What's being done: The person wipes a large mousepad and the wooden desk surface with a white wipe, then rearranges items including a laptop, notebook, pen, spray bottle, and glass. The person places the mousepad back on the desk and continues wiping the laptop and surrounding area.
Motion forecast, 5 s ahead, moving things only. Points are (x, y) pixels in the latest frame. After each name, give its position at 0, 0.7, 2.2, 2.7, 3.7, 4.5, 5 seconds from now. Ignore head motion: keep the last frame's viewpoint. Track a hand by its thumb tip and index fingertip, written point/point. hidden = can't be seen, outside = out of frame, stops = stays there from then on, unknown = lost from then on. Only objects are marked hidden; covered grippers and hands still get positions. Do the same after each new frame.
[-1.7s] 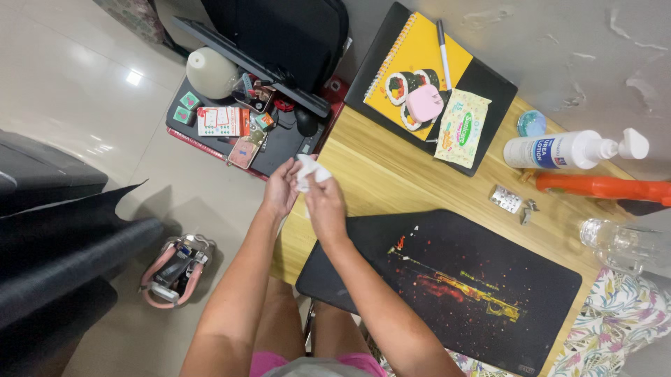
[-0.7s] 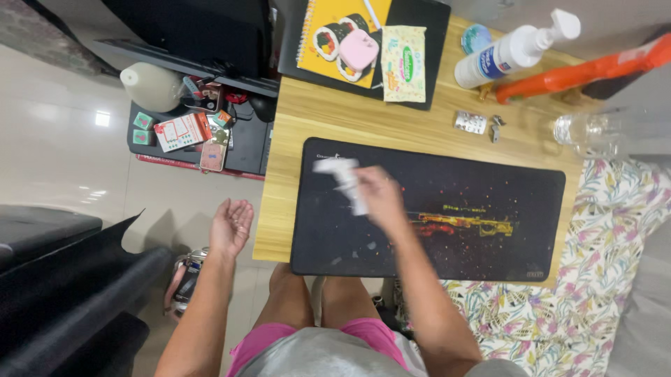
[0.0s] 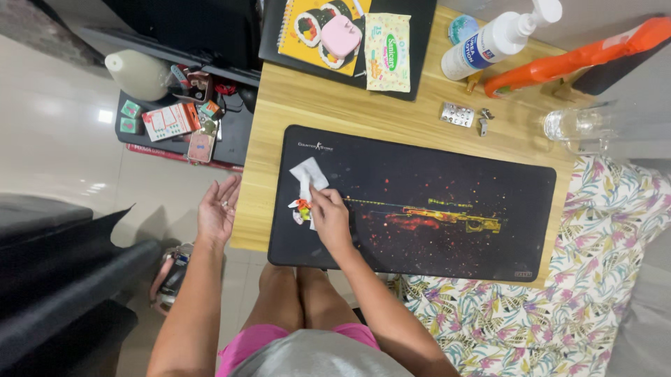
white wipe: (308, 180) (309, 201) (295, 165) (325, 209) (316, 227) stops
bunch of small colorful scraps: (301, 209) (277, 211) (223, 198) (216, 207) outside hidden hidden
white plastic bag with blue logo: hidden hidden (403, 373) (403, 373) (403, 373) outside outside
left hand: (214, 182)/(235, 178) (213, 182)/(236, 174) (219, 181)/(240, 179) (214, 184)/(217, 192) outside outside outside
right hand: (317, 202)/(315, 186) (293, 219)/(299, 199) (291, 190)/(293, 182) (331, 229)/(337, 216) outside outside outside

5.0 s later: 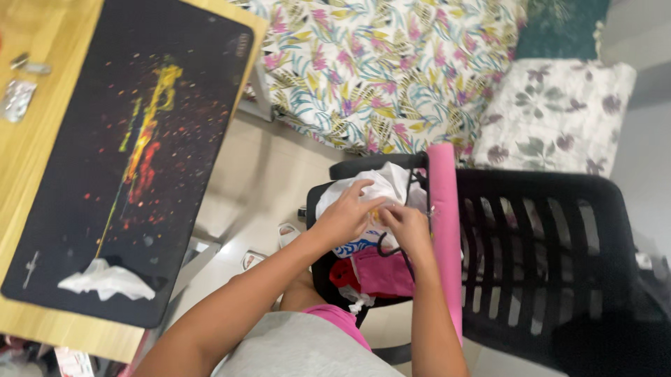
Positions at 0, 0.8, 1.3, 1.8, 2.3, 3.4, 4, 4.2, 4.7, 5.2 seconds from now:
white wipe: (106, 282) (108, 305) (197, 171) (244, 120) (241, 244) (128, 284) (133, 274) (138, 269) (114, 260) (132, 267)
large black mousepad with rifle print: (134, 157) (134, 157) (154, 182) (188, 194) (148, 316) outside outside outside outside outside
white plastic bag with blue logo: (369, 204) (331, 244) (331, 244) (331, 244) (331, 244) (331, 244) (331, 244) hidden hidden hidden
left hand: (364, 219)/(383, 201) (82, 312)/(73, 320) (51, 314)/(35, 309) (77, 339)/(68, 337) outside outside outside outside outside outside
right hand: (384, 213)/(385, 208) (92, 321)/(57, 305) (179, 187)/(179, 176) (219, 130)/(233, 124) (224, 253)/(225, 249) (94, 304)/(72, 309) (100, 297)/(78, 287) (102, 281)/(91, 277) (63, 263)/(62, 256) (93, 303)/(62, 306)

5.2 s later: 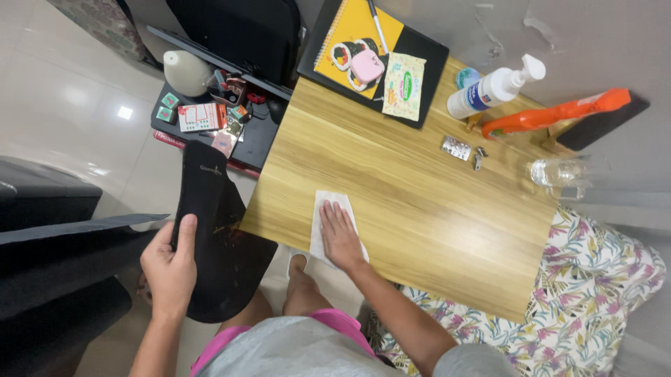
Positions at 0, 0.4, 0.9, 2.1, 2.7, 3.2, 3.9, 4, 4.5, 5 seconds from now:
white wipe: (332, 222) (426, 211) (288, 228) (373, 163) (471, 247) (308, 226) (354, 219) (362, 236) (511, 278) (502, 273)
large black mousepad with rifle print: (218, 239) (205, 243) (205, 230) (208, 218) (223, 219) (280, 236) (351, 202) (369, 201) (421, 190) (375, 176)
left hand: (189, 218)/(191, 243) (180, 233)/(187, 241) (182, 226)/(184, 230) (176, 220)/(182, 230) (189, 204)/(184, 220) (274, 210)/(259, 221) (354, 179)/(344, 201) (375, 179)/(361, 198) (424, 190)/(420, 182) (374, 177)/(371, 184)
right hand: (327, 231)/(324, 208) (425, 191)/(451, 187) (288, 230)/(286, 202) (374, 159)/(396, 149) (469, 229)/(490, 231) (307, 237)/(311, 207) (353, 223)/(370, 196) (356, 248)/(365, 219) (517, 265)/(538, 278) (486, 262)/(520, 259)

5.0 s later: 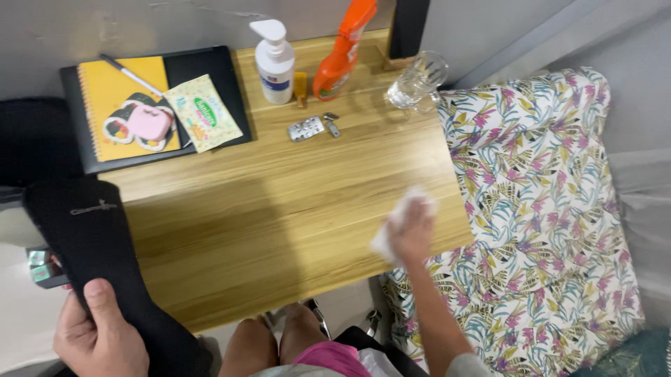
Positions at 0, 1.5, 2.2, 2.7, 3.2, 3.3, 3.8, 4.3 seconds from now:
white wipe: (403, 223) (230, 289) outside (226, 302) (441, 287) (441, 288) (440, 263) (423, 209)
large black mousepad with rifle print: (110, 278) outside outside outside (217, 297) (276, 261) (300, 247) (304, 226)
left hand: (97, 286)/(120, 282) outside unknown
right hand: (383, 221)/(411, 200) (220, 302)/(219, 267) (157, 345)/(134, 375) (187, 271)/(170, 279) (434, 239)/(423, 233) (440, 249)/(433, 245) (438, 234)/(446, 233) (422, 180)/(430, 182)

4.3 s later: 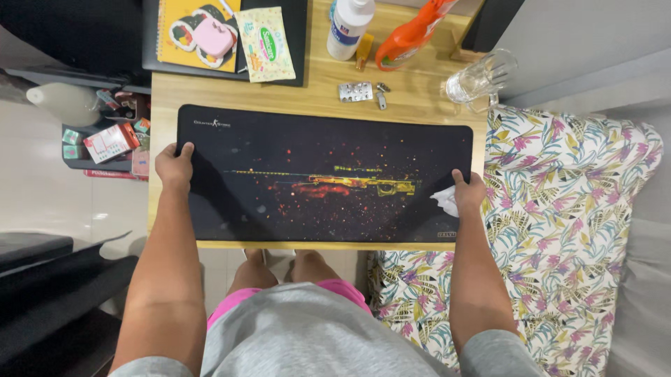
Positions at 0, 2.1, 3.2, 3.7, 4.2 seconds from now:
white wipe: (446, 200) (180, 170) (387, 142) (355, 150) (389, 133)
silver pill blister pack: (355, 92) (355, 92) (355, 92) (366, 88) (381, 90)
left hand: (191, 144)/(181, 145) (168, 166)/(164, 152) (208, 148)/(204, 126) (355, 97)/(364, 70) (381, 94)/(384, 68)
right hand: (455, 172)/(462, 176) (191, 177)/(189, 170) (385, 145)/(384, 150) (376, 163)/(374, 155) (400, 148)/(404, 130)

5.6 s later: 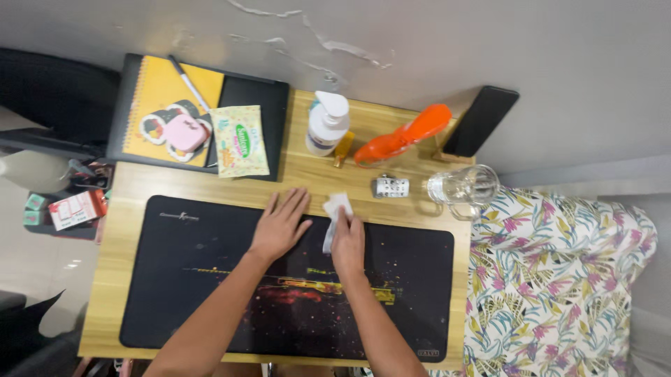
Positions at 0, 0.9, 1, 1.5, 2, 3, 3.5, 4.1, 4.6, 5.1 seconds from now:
white wipe: (335, 215) (121, 248) (167, 218) (58, 306) (44, 341) (335, 274) (181, 299) (393, 225) (390, 220) (422, 198)
left hand: (310, 225)/(307, 196) (73, 244)/(57, 230) (51, 252)/(40, 238) (46, 264)/(63, 253) (61, 260)/(73, 252) (126, 290)/(119, 284) (140, 279)/(130, 262) (338, 304)/(344, 264) (369, 279)/(363, 243) (269, 232)/(262, 214)
right hand: (342, 225)/(345, 205) (143, 245)/(132, 238) (182, 223)/(176, 216) (48, 289)/(69, 295) (72, 325)/(68, 321) (325, 283)/(330, 284) (204, 319)/(198, 310) (399, 247)/(402, 232) (401, 246)/(401, 228) (426, 214)/(431, 199)

